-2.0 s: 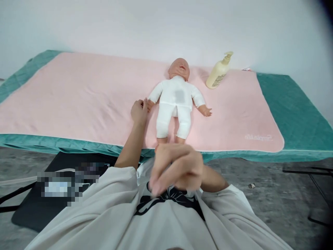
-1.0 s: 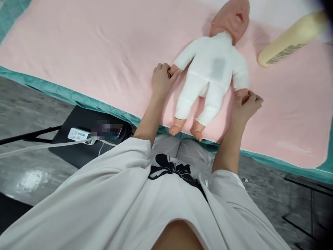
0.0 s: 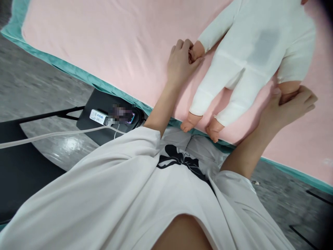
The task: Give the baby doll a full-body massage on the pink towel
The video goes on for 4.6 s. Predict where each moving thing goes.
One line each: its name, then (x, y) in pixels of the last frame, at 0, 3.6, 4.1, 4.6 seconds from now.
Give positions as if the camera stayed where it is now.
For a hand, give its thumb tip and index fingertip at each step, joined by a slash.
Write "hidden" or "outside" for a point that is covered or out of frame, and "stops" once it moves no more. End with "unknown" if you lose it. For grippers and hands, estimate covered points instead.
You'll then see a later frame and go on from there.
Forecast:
left hand: (197, 60)/(192, 53) (189, 33)/(193, 27) (194, 49)/(192, 31) (187, 37)/(191, 24)
right hand: (271, 89)/(289, 90) (309, 92)/(326, 82) (304, 95)/(318, 82) (307, 94)/(325, 83)

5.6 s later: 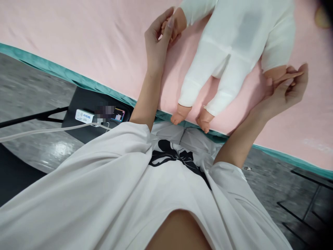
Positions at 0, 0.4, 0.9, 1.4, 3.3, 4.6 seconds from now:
left hand: (170, 22)/(172, 9) (178, 36)/(175, 13) unknown
right hand: (286, 82)/(303, 66) (286, 77)/(302, 65) (287, 78)/(301, 66) (281, 84)/(303, 67) (283, 84)/(300, 66) (279, 80)/(298, 65)

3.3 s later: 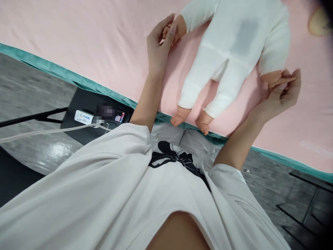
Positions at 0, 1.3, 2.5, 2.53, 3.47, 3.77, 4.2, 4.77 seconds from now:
left hand: (175, 27)/(173, 15) (179, 35)/(173, 19) (181, 38)/(175, 23) (181, 38)/(175, 24) (179, 51)/(177, 29) (182, 50)/(177, 30) unknown
right hand: (280, 87)/(296, 71) (276, 84)/(294, 70) (277, 83)/(293, 71) (278, 83)/(294, 72) (264, 87)/(296, 72) (264, 87)/(295, 72) (265, 86)/(296, 73) (267, 84)/(295, 73)

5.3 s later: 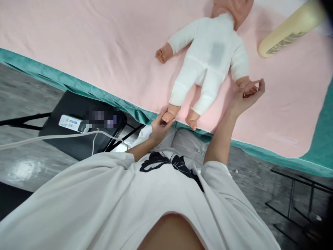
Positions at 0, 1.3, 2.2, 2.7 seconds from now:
baby doll with white cloth body: (212, 51) (217, 42) (214, 50) (212, 52)
left hand: (174, 120)/(167, 108) (183, 97)/(176, 76) (174, 115)/(165, 100) (169, 117)/(162, 109)
right hand: (244, 87)/(261, 80) (225, 65)/(224, 48) (251, 82)/(274, 71) (243, 94)/(258, 84)

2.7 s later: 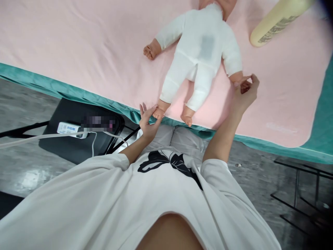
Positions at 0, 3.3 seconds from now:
left hand: (164, 116)/(157, 108) (182, 85)/(173, 63)
right hand: (237, 87)/(252, 74) (220, 59)/(218, 44)

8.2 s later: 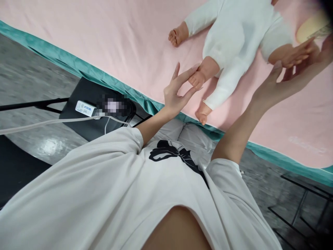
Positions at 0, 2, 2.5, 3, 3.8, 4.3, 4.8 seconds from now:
left hand: (199, 89)/(195, 68) (180, 110)/(176, 98) (190, 98)/(183, 74) (207, 72)/(201, 44) (187, 103)/(182, 83) (179, 106)/(175, 93) (181, 104)/(175, 88)
right hand: (277, 65)/(326, 34) (258, 94)/(277, 76) (278, 78)/outside (248, 69)/(267, 35) (270, 81)/(310, 59) (257, 90)/(273, 76) (259, 90)/(286, 73)

